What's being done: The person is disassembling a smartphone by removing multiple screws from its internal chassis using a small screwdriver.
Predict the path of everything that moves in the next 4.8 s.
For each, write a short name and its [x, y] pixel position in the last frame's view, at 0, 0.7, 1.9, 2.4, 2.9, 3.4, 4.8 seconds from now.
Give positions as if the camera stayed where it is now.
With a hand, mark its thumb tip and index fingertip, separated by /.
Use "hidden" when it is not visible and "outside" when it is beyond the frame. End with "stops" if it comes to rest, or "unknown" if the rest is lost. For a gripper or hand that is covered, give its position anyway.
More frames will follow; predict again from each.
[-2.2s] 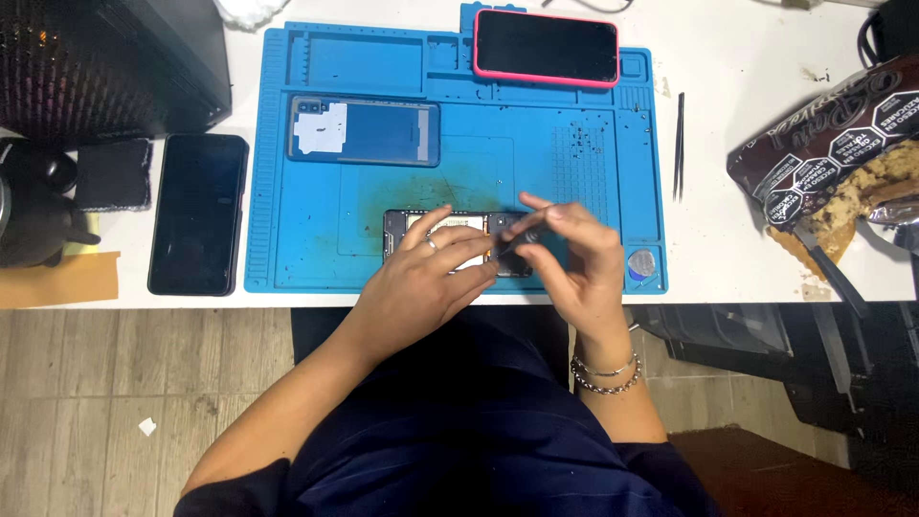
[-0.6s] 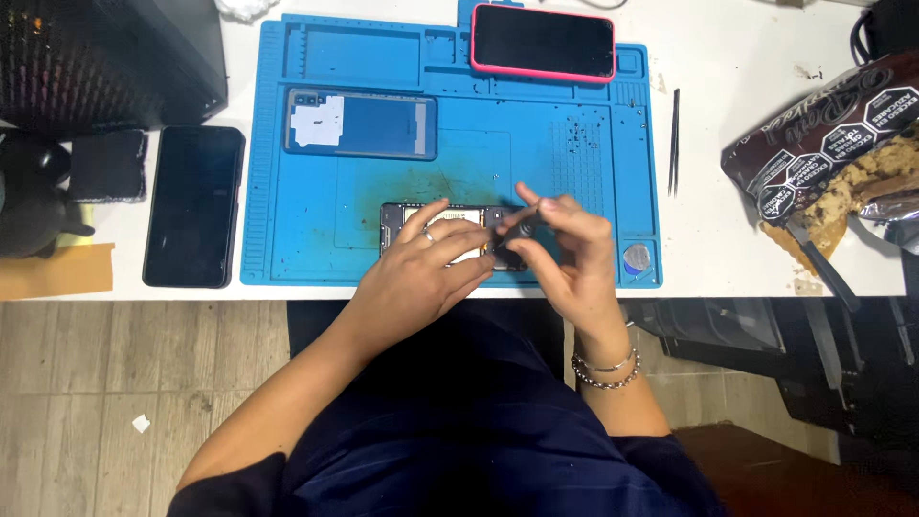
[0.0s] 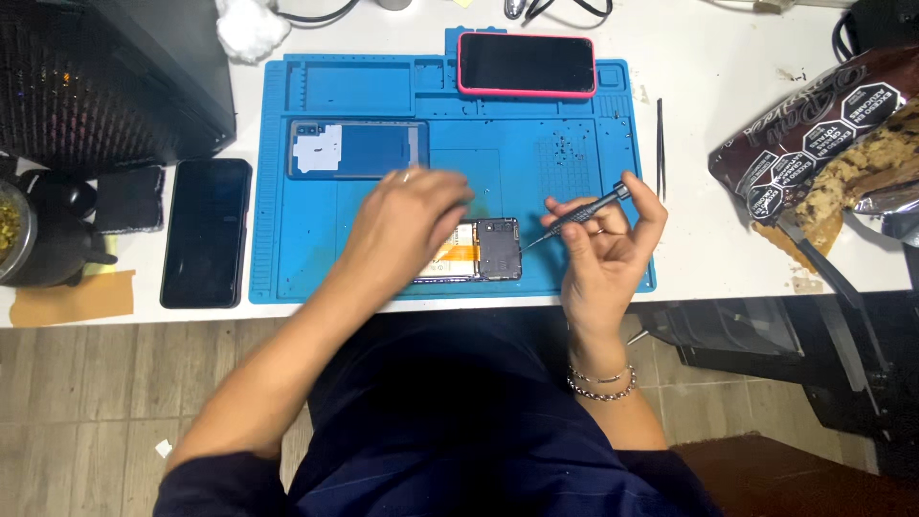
small dark precision screwdriver: [580, 214] [577, 216] [574, 216] [575, 218] [575, 218] [575, 218] [521, 233]
left hand: [462, 210]/[473, 199] [475, 186]/[482, 183] [475, 262]/[472, 266] [476, 267]/[475, 271] [476, 269]/[479, 269] [477, 276]/[478, 274] [473, 280]/[477, 271]
right hand: [569, 217]/[635, 177] [565, 220]/[631, 178] [563, 220]/[624, 175] [562, 222]/[624, 176] [563, 224]/[622, 177] [561, 224]/[624, 177] [505, 247]/[549, 192]

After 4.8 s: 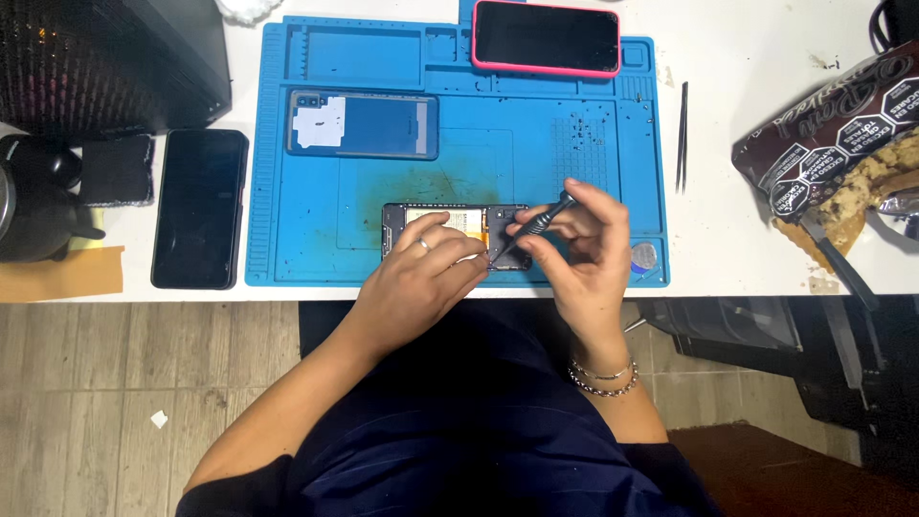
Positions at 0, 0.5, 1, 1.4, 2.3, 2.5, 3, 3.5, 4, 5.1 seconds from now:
small dark precision screwdriver: [536, 225] [534, 226] [516, 247] [518, 242] [523, 235] [514, 242] [513, 239] [512, 243] [521, 238] [602, 220]
left hand: [482, 272]/[486, 263] [481, 274]/[485, 265] [478, 275]/[479, 266] [476, 273]/[478, 267] [475, 273]/[477, 267] [477, 275]/[478, 266] [475, 273]/[477, 266] [476, 273]/[476, 268] [475, 274]/[477, 267] [496, 165]/[503, 164]
right hand: [518, 240]/[568, 184] [517, 240]/[566, 187] [508, 260]/[532, 215] [500, 257]/[537, 216] [507, 252]/[547, 209] [510, 253]/[534, 209] [499, 257]/[534, 216] [504, 256]/[526, 215] [506, 253]/[549, 204] [592, 223]/[666, 183]

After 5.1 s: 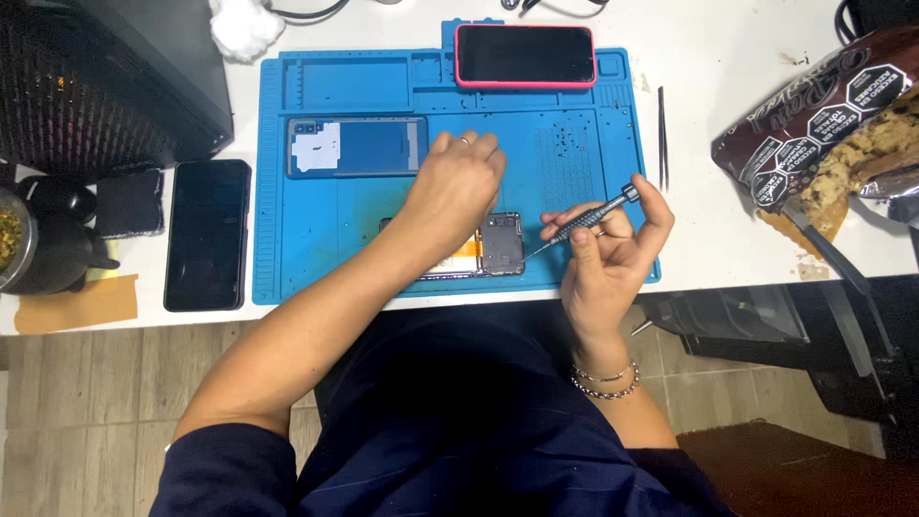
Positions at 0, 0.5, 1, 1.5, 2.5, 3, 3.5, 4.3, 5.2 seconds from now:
small dark precision screwdriver: [586, 220] [592, 223] [595, 222] [593, 221] [590, 222] [594, 214] [576, 211] [566, 210] [555, 211]
left hand: [484, 176]/[491, 174] [509, 222]/[516, 221] [522, 237]/[522, 234] [524, 238]/[520, 236] [504, 246]/[515, 246] [505, 240]/[513, 242] stops
right hand: [576, 223]/[643, 180] [585, 226]/[655, 186] [585, 225]/[655, 187] [583, 225]/[651, 185] [583, 226]/[650, 186] [585, 215]/[658, 180] [562, 213]/[620, 179] [555, 217]/[606, 180] [550, 220]/[575, 182]

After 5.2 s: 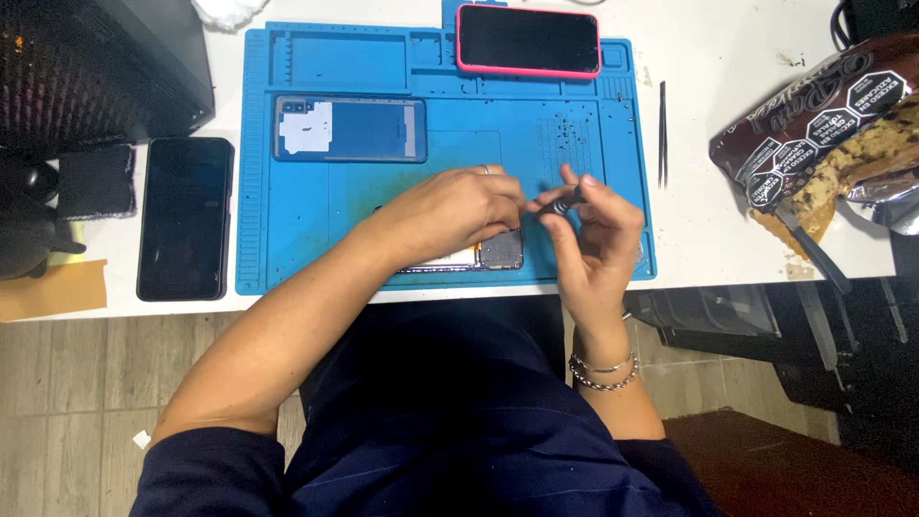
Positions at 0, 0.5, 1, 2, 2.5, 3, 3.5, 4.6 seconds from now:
small dark precision screwdriver: [560, 205] [557, 205] [555, 211] [553, 208] [593, 201] [594, 201] [598, 200] [610, 199]
left hand: [502, 230]/[507, 234] [499, 232]/[505, 233] [500, 232]/[506, 235] [499, 232]/[505, 234] [462, 149]/[468, 146] [478, 176]/[477, 176] [486, 188]/[483, 190] [528, 266]/[524, 263]
right hand: [553, 213]/[582, 175] [544, 214]/[584, 174] [542, 221]/[576, 184] [533, 221]/[571, 183] [575, 202]/[646, 160] [578, 203]/[650, 161] [582, 202]/[655, 161] [589, 203]/[662, 162]

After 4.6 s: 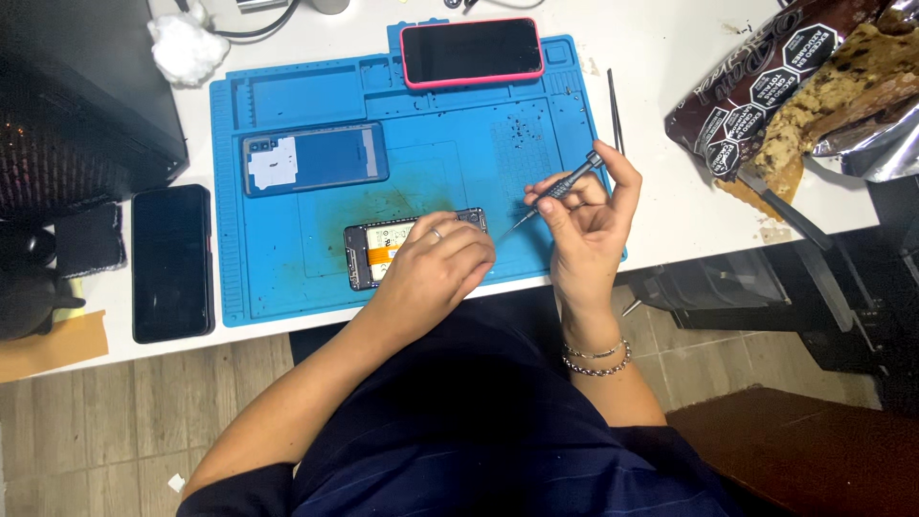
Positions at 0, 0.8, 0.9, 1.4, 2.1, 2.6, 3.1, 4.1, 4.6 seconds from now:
small dark precision screwdriver: [560, 188] [558, 191] [557, 190] [558, 189] [558, 191] [517, 213] [514, 213] [510, 226] [517, 225]
left hand: [494, 264]/[491, 261] [487, 269]/[489, 265] [486, 269]/[489, 262] [486, 271]/[490, 264] [482, 273]/[486, 269] [474, 277]/[479, 272] stops
right hand: [541, 195]/[602, 146] [539, 196]/[604, 145] [540, 195]/[604, 145] [540, 196]/[603, 147] [538, 197]/[601, 147] [502, 220]/[538, 166] [501, 223]/[532, 167] [506, 236]/[520, 192] [512, 233]/[532, 194]

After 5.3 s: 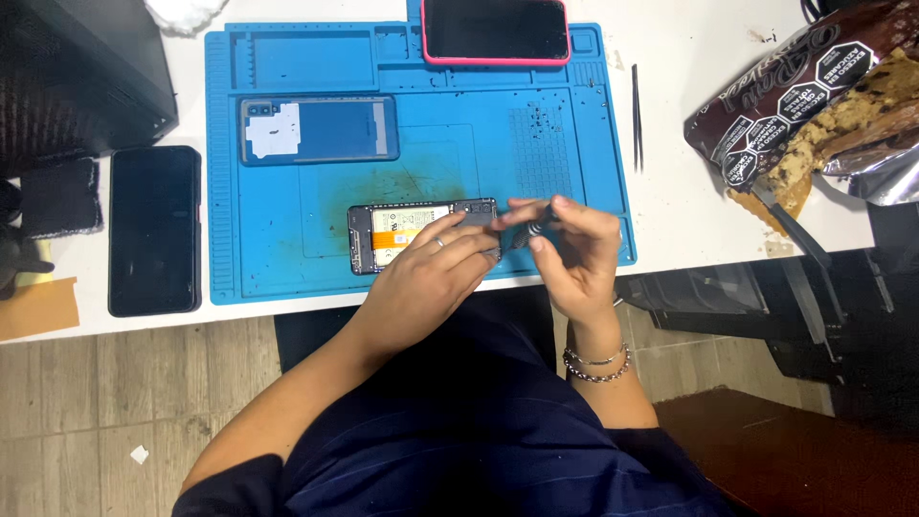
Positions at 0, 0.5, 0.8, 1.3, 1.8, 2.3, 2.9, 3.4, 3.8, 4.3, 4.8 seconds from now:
small dark precision screwdriver: [533, 228] [541, 228] [538, 223] [532, 240] [526, 236] [532, 233] [599, 209] [579, 213] [579, 217] [571, 178] [570, 162]
left hand: [488, 269]/[488, 265] [486, 268]/[487, 266] [488, 269]/[486, 267] [487, 268]/[486, 267] [490, 266]/[486, 265] [485, 265]/[484, 266] [411, 230]/[403, 187] [400, 226]/[403, 219] [385, 361]/[373, 388] [456, 291]/[460, 228] [447, 271]/[457, 205]
right hand: [530, 235]/[552, 199] [523, 241]/[558, 205] [527, 233]/[555, 193] [524, 254]/[553, 227] [519, 242]/[541, 211] [516, 248]/[548, 216] [606, 201]/[659, 165] [582, 206]/[630, 166] [580, 214]/[627, 170] [551, 192]/[611, 122] [561, 176]/[603, 126]

